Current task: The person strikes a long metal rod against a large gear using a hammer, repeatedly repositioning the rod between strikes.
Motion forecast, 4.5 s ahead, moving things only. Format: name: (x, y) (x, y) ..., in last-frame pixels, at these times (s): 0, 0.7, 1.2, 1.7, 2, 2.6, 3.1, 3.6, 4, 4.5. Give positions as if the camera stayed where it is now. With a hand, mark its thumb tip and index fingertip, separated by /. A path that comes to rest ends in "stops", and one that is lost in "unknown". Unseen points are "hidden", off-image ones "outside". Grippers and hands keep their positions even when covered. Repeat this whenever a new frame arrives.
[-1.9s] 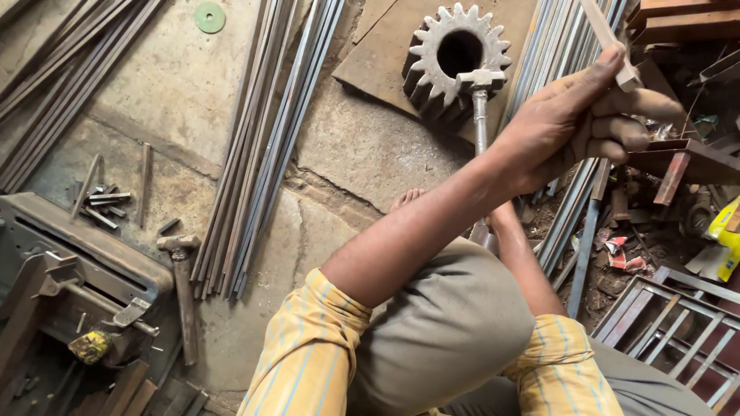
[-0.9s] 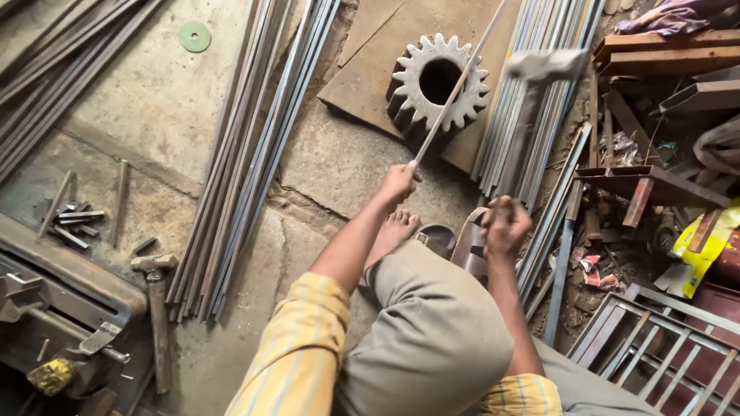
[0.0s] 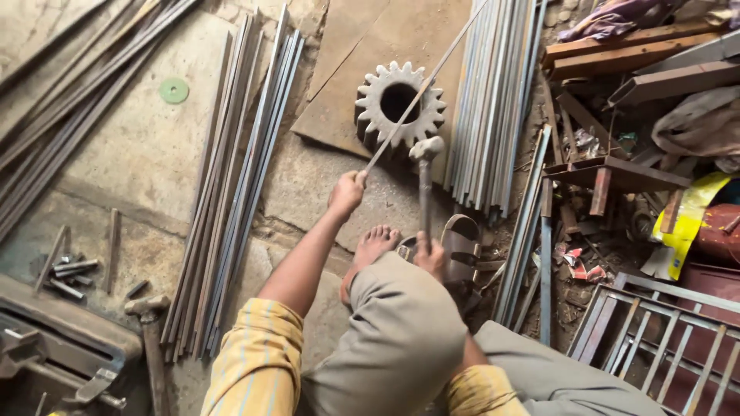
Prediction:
long square metal rod: (422, 90) (485, 63) hidden hidden hidden hidden hidden hidden hidden hidden
long square metal rod: hidden hidden hidden hidden hidden hidden (252, 126) (269, 145) (367, 123) (382, 148)
metal-handled hammer: (424, 191) (404, 187) (409, 220) (411, 211) (411, 215) (425, 196) (407, 194) (412, 206) (418, 214) (414, 221)
left hand: (365, 175)/(363, 189) (473, 169)/(473, 155) (352, 167)/(351, 163) (303, 164)/(297, 156) (279, 203)/(267, 196) (271, 201)/(260, 191) (251, 214)/(239, 209) (258, 223)/(264, 230) (338, 191)/(343, 195) (321, 229)/(315, 245)
right hand: (421, 236)/(420, 248) (421, 256)/(423, 252) (408, 254)/(415, 236) (423, 229)/(417, 216) (431, 232)/(428, 218) (456, 194)/(446, 193) (439, 189)/(428, 191) (438, 205)/(428, 206) (446, 219)/(437, 220) (434, 254)/(434, 240)

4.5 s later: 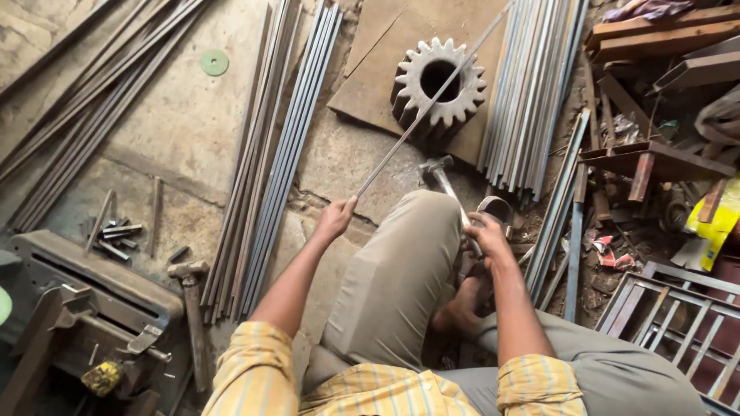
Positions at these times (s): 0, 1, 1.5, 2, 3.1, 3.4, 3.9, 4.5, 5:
long square metal rod: (419, 120) (441, 105) (443, 108) (434, 114) (418, 118) (418, 118) (428, 113) (424, 107) (422, 112)
rusty metal plate stand with legs: (653, 161) (653, 161) (653, 161) (653, 161) (653, 161) (653, 161) (653, 161) (675, 153) (610, 117)
left hand: (355, 199)/(347, 215) (424, 124)/(420, 118) (426, 121)/(422, 119) (416, 142)/(402, 144) (406, 141)/(396, 148) (403, 141)/(392, 147) (405, 141)/(395, 147) (407, 136)/(395, 141) (407, 142)/(393, 148)
right hand: (466, 227)/(466, 214) (462, 203)/(467, 197) (474, 210)/(480, 204) (450, 233)/(450, 233) (602, 263)/(602, 260) (507, 257)/(516, 269) (514, 252)/(525, 265) (629, 231)/(629, 231) (666, 229)/(663, 234)

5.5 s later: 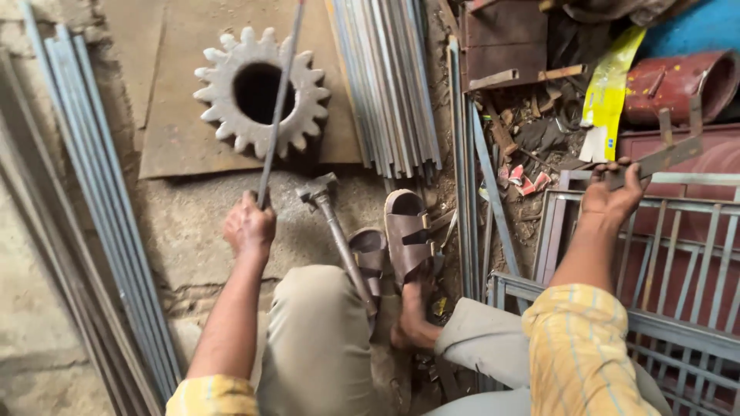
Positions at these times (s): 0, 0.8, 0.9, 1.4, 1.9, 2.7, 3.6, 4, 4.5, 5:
long square metal rod: (271, 156) (283, 182) (282, 186) (284, 193) stops
flat metal tool with two prongs: (665, 153) (316, 96) (288, 106) (283, 122) (284, 128) (265, 133) (282, 165) (285, 133) (287, 136) (273, 104)
left hand: (265, 198)/(256, 201) (274, 209)/(264, 207) (272, 211)/(263, 206) (279, 214)/(266, 209) (283, 218)/(270, 211) (288, 214)/(272, 211) stops
right hand: (637, 162)/(642, 159) (357, 127)/(361, 101) (334, 131)/(333, 99) (319, 136)/(323, 125) (312, 152)/(318, 149) (296, 156)/(306, 156) (312, 173)/(319, 168) (315, 148)/(321, 140) (323, 151)/(332, 142) (309, 103)/(306, 69)

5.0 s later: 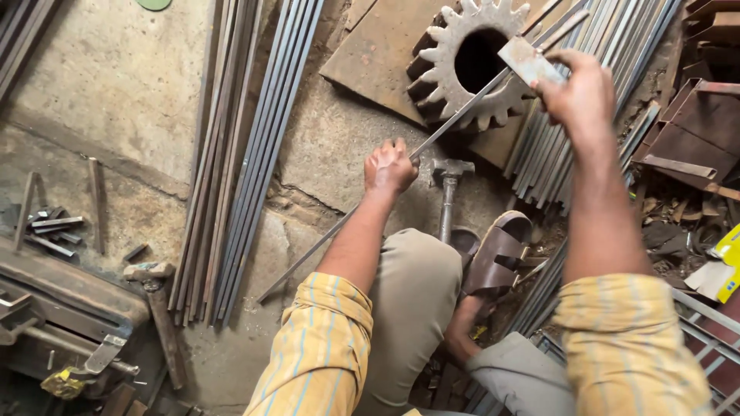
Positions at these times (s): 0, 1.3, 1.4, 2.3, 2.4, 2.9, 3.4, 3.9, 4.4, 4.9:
long square metal rod: (422, 147) (423, 139) (420, 143) (424, 138) (425, 138) (450, 108) (418, 130) (418, 133) (414, 133) (410, 131)
metal-handled hammer: (447, 208) (447, 208) (447, 208) (447, 208) (447, 208) (447, 208) (447, 208) (447, 208) (447, 208) (443, 190)
flat metal tool with two prongs: (532, 65) (529, 73) (472, 114) (541, 54) (564, 42) (641, 207) (591, 264) stops
left hand: (415, 160)/(400, 146) (410, 157)/(396, 146) (411, 155)/(397, 145) (405, 160)/(393, 145) (405, 160)/(391, 147) (425, 143)/(407, 130) (367, 185)/(361, 179) (367, 187)/(362, 184) (366, 182)/(361, 181) (364, 180)/(361, 177)
right hand: (536, 82)/(556, 49) (511, 105)/(514, 114) (477, 130)/(485, 133) (545, 72)/(555, 72) (550, 74)/(547, 73) (620, 218)/(617, 220) (555, 184)/(580, 162) (459, 94)/(460, 104) (466, 101)/(463, 104) (429, 204)/(442, 201)

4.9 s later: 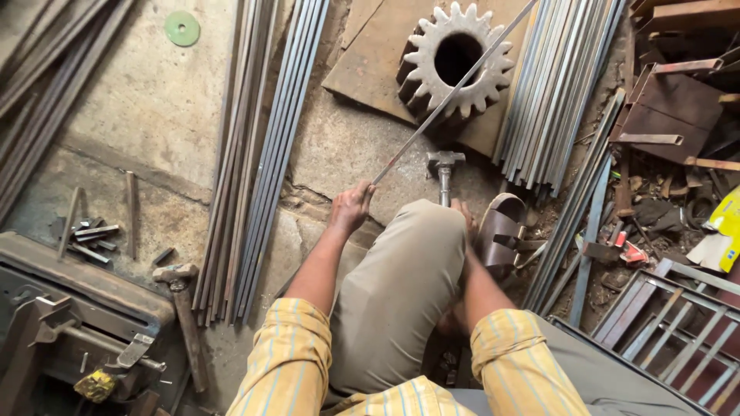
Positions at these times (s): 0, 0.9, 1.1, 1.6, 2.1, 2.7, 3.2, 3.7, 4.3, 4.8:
long square metal rod: (410, 141) (474, 100) (577, 146) (656, 146) (533, 108) (475, 46) (470, 68) (447, 103) (487, 132) (612, 102)
metal-handled hammer: (445, 190) (475, 210) (470, 202) (461, 186) (483, 210) (472, 191) (566, 115) (563, 94) (487, 152) (487, 122)
left hand: (373, 187)/(371, 187) (432, 174)/(436, 177) (548, 223)/(579, 200) (646, 214)/(671, 249) (468, 209)/(478, 219) (404, 158)/(397, 158) (410, 160)/(401, 160) (380, 207)/(375, 205) (436, 231)/(443, 243) (616, 176)/(649, 195)
right hand: (437, 211)/(449, 208) (488, 213)/(494, 196) (488, 198)/(498, 183) (480, 179)/(491, 172) (489, 208)/(489, 202) (459, 217)/(454, 226) (524, 168)/(515, 164) (527, 149)/(534, 154) (477, 177)/(479, 186) (478, 184)/(499, 167)

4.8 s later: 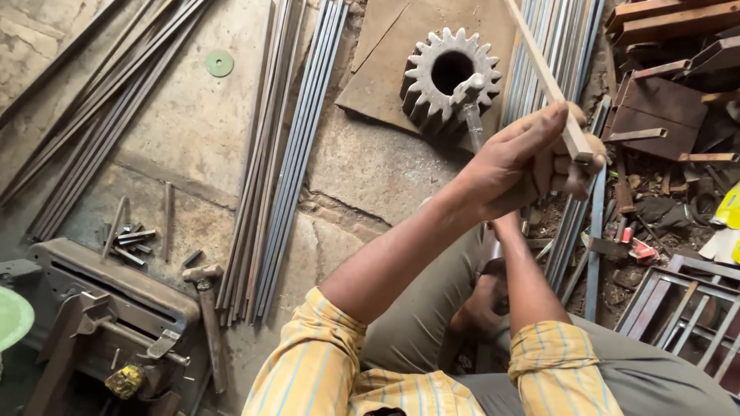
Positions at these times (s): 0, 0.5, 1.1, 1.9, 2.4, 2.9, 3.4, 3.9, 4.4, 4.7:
long square metal rod: (539, 60) (536, 57) (430, 104) (432, 104) (505, 123) (558, 102) (588, 72) (477, 79) (425, 153) (424, 157)
metal-handled hammer: (474, 125) (474, 130) (505, 111) (485, 127) (481, 146) (490, 127) (486, 136) (492, 137) (547, 88) (508, 95)
left hand: (553, 111)/(583, 125) (556, 110)/(583, 138) (391, 189)/(393, 202) (393, 179)/(397, 192) (479, 166)/(503, 148) (548, 146)/(579, 145) (583, 86)/(633, 124) (473, 122)/(468, 135) (357, 260)/(361, 268) (342, 288)/(346, 294)
right hand: (477, 190)/(494, 175) (479, 191)/(495, 178) (514, 169)/(499, 192) (483, 164)/(492, 177) (479, 185)/(489, 199) (529, 199)/(538, 183) (538, 193)/(535, 183) (493, 183)/(496, 206) (541, 158)/(526, 174) (512, 141)/(501, 170)

